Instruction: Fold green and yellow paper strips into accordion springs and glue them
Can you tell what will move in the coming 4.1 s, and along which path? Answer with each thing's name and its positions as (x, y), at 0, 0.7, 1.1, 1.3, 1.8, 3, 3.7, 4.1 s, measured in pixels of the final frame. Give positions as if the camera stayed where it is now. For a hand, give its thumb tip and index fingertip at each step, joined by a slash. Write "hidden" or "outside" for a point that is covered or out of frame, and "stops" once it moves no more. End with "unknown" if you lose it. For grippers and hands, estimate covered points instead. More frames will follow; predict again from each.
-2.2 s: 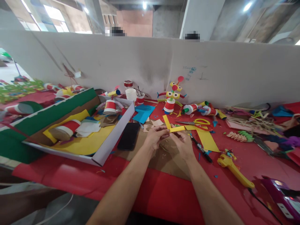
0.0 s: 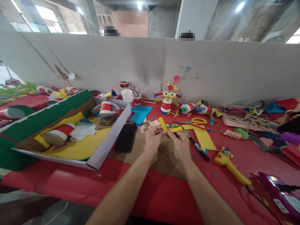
left hand: (169, 131)/(166, 128) (166, 132)/(164, 129) (167, 133)/(166, 131) (167, 131)/(164, 129) (168, 130)/(166, 130) (170, 134)/(168, 133) (169, 132)/(167, 131) (169, 130)/(166, 129)

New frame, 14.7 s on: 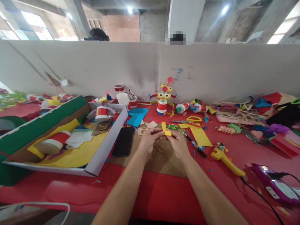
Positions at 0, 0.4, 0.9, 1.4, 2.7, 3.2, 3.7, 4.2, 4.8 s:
left hand: (164, 133)/(163, 130) (165, 131)/(164, 129) (165, 131)/(164, 130) (165, 133)/(163, 131) (166, 132)/(163, 134) (165, 132)/(162, 135) (166, 133)/(165, 134) (167, 134)/(165, 136) (165, 134)/(163, 130)

